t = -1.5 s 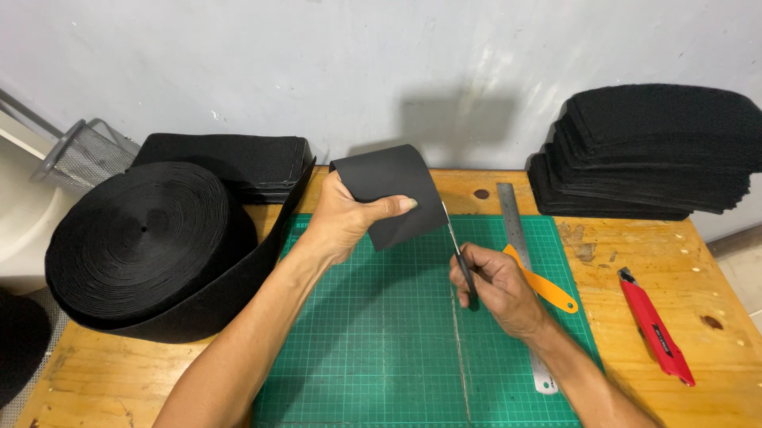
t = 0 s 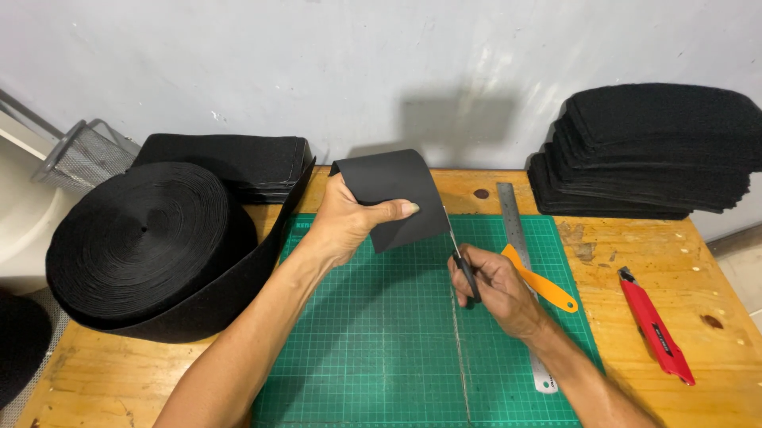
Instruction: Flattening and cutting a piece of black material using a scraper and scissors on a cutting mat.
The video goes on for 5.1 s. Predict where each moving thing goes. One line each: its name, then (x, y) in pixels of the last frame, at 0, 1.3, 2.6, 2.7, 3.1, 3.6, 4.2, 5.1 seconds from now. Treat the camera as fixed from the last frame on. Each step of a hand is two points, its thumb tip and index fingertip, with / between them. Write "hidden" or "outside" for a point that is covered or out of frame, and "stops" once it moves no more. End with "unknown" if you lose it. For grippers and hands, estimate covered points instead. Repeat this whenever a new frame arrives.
black rectangular sheet: (392, 188) (405, 198) (399, 196) (394, 192) (405, 199) (410, 204) (417, 212) (415, 214)
black-handled scissors: (458, 253) (463, 249) (463, 246) (458, 251) (459, 251) (464, 253) (467, 250) (488, 233)
left hand: (414, 208)/(404, 177) (426, 226)/(415, 187) (419, 200)/(404, 180) (414, 197)/(401, 178) (423, 208)/(410, 186) (429, 211)/(415, 190) (437, 223)/(425, 195) (439, 222)/(425, 199)
right hand: (448, 274)/(456, 293) (451, 265)/(458, 283) (457, 264)/(457, 273) (450, 271)/(451, 277) (448, 269)/(455, 280) (453, 271)/(454, 274) (457, 261)/(458, 275) (465, 252)/(468, 248)

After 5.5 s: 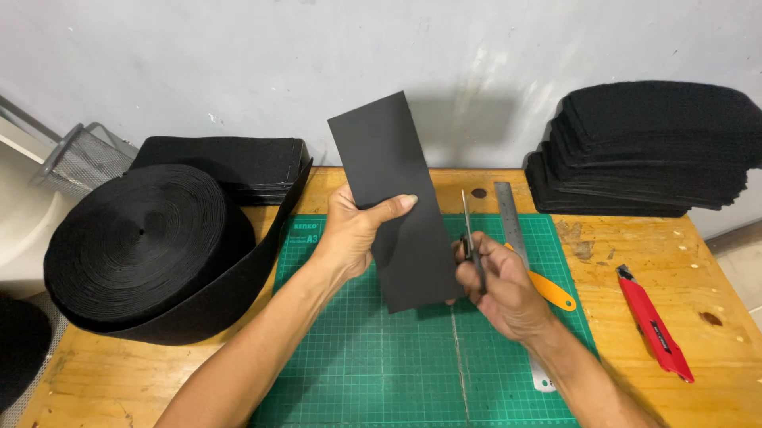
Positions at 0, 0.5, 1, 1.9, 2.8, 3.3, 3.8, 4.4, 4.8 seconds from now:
black rectangular sheet: (394, 206) (400, 216) (403, 220) (415, 229) (411, 224) (401, 228) (407, 234) (410, 242) (413, 242)
black-handled scissors: (470, 240) (459, 252) (460, 248) (462, 248) (475, 241) (472, 237) (457, 255) stops
left hand: (415, 200)/(398, 183) (414, 196)/(400, 183) (420, 200)/(406, 185) (432, 214)/(419, 196) (426, 208)/(412, 193) (413, 195)/(399, 184) (413, 196)/(403, 189) (423, 204)/(411, 192) (425, 206)/(413, 194)
right hand: (460, 268)/(464, 259) (452, 269)/(450, 277) (452, 266)/(458, 281) (452, 259)/(458, 281) (446, 262)/(455, 255) (463, 248)/(461, 252) (444, 267)/(446, 278) (447, 268)/(455, 289) (445, 268)/(456, 290)

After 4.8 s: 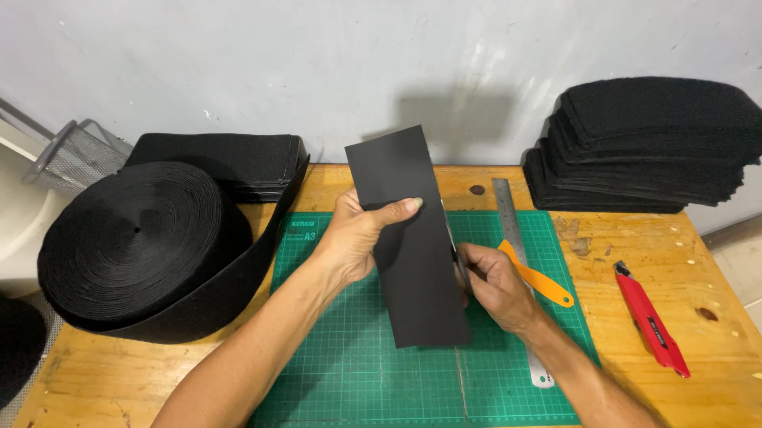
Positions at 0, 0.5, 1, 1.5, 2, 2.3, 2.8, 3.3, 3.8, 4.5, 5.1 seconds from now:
black rectangular sheet: (411, 239) (413, 243) (410, 243) (413, 248) (402, 231) (405, 233) (408, 239) (415, 246) (420, 255) (417, 269) (413, 265)
left hand: (423, 203)/(411, 191) (426, 206)/(416, 196) (426, 208)/(416, 195) (428, 212)/(418, 201) (414, 195)/(402, 184) (416, 196)/(404, 186) (420, 201)/(409, 190) (427, 209)/(415, 199) (434, 218)/(422, 207) (414, 204)/(400, 192) (411, 200)/(399, 189)
right hand: (443, 265)/(454, 287) (445, 261)/(452, 281) (444, 265)/(454, 284) (442, 264)/(453, 282) (443, 267)/(448, 284) (443, 267)/(451, 288) (445, 263)/(450, 283) (448, 260)/(452, 279) (447, 257)/(452, 277) (449, 275)/(461, 271) (441, 265)/(438, 281)

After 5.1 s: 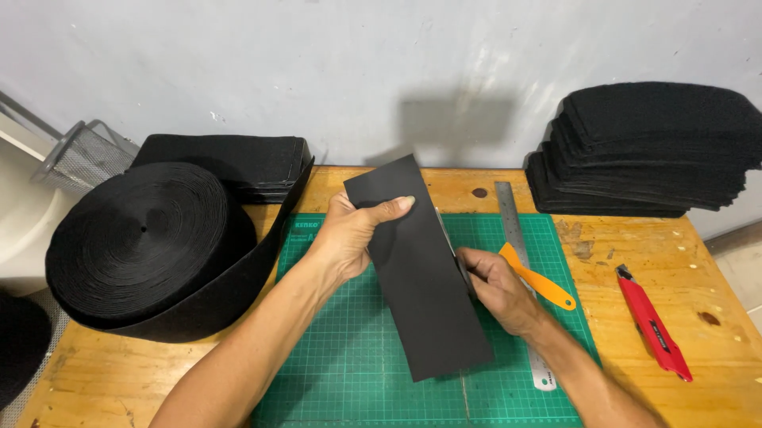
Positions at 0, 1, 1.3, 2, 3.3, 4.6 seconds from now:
black rectangular sheet: (417, 266) (425, 276) (428, 283) (431, 285) (432, 299) (430, 303)
left hand: (415, 201)/(403, 191) (427, 211)/(414, 195) (431, 220)/(419, 202) (433, 219)/(419, 203) (429, 221)/(418, 208) (432, 217)/(422, 213)

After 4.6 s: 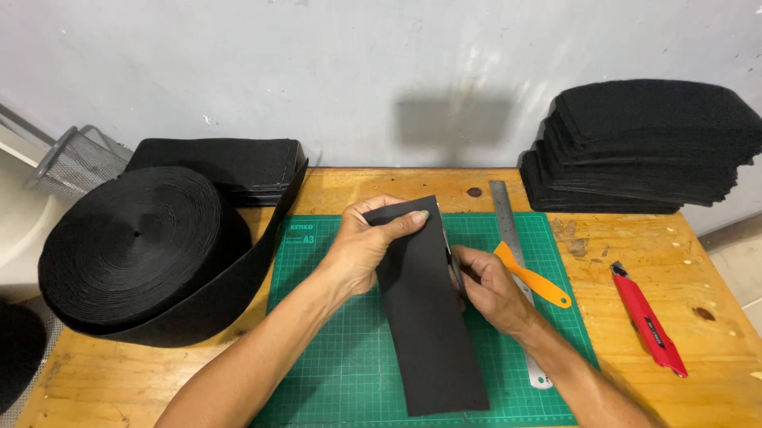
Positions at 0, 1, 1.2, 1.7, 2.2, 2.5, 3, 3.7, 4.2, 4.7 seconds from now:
black rectangular sheet: (425, 303) (424, 308) (422, 306) (423, 297) (422, 297) (423, 297) (421, 296) (418, 303) (401, 330) (391, 285)
black-handled scissors: (450, 256) (450, 254) (450, 248) (448, 256) (447, 256) (448, 257) (450, 259) (461, 243) (469, 225) (493, 216)
left hand: (426, 217)/(416, 213) (429, 224)/(420, 220) (429, 224)/(419, 218) (421, 214)/(412, 208) (421, 213)/(412, 204) (423, 213)/(413, 206) (420, 210)/(411, 203) (425, 223)/(416, 212) (446, 268)/(435, 235) (424, 236)/(412, 230)
right hand: (440, 269)/(442, 288) (437, 265)/(442, 284) (441, 261)/(449, 284) (442, 271)/(442, 287) (440, 271)/(442, 287) (440, 269)/(443, 288) (440, 270)/(448, 287) (452, 253)/(456, 270) (457, 250)/(473, 228) (474, 239)/(492, 222)

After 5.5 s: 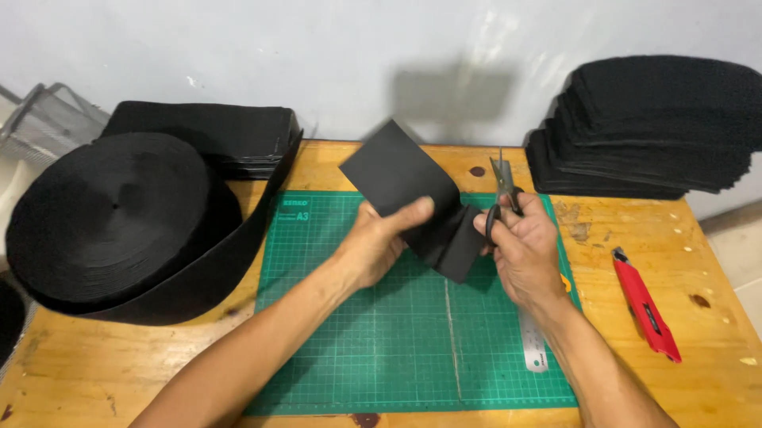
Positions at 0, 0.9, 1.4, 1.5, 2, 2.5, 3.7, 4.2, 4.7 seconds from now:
black rectangular sheet: (418, 196) (352, 184) (305, 179) (308, 181) (316, 183) (308, 188) stops
black-handled scissors: (501, 195) (501, 198) (455, 233) (455, 233) (451, 234) (451, 233) (446, 237) stops
left hand: (435, 204)/(426, 179) (441, 210)/(433, 215) (414, 181)/(394, 170) (416, 181)/(396, 170) (428, 191)/(404, 176) (438, 188)/(421, 191) (442, 193)/(423, 196) (435, 190)/(420, 193) (435, 193)/(420, 195)
right hand: (479, 217)/(502, 201) (479, 214)/(490, 198) (447, 249)/(450, 269) (446, 250)/(449, 270) (445, 249)/(447, 272) (448, 250)/(441, 272) (439, 253)/(440, 273) (442, 250)/(445, 274) (436, 254)/(439, 274)

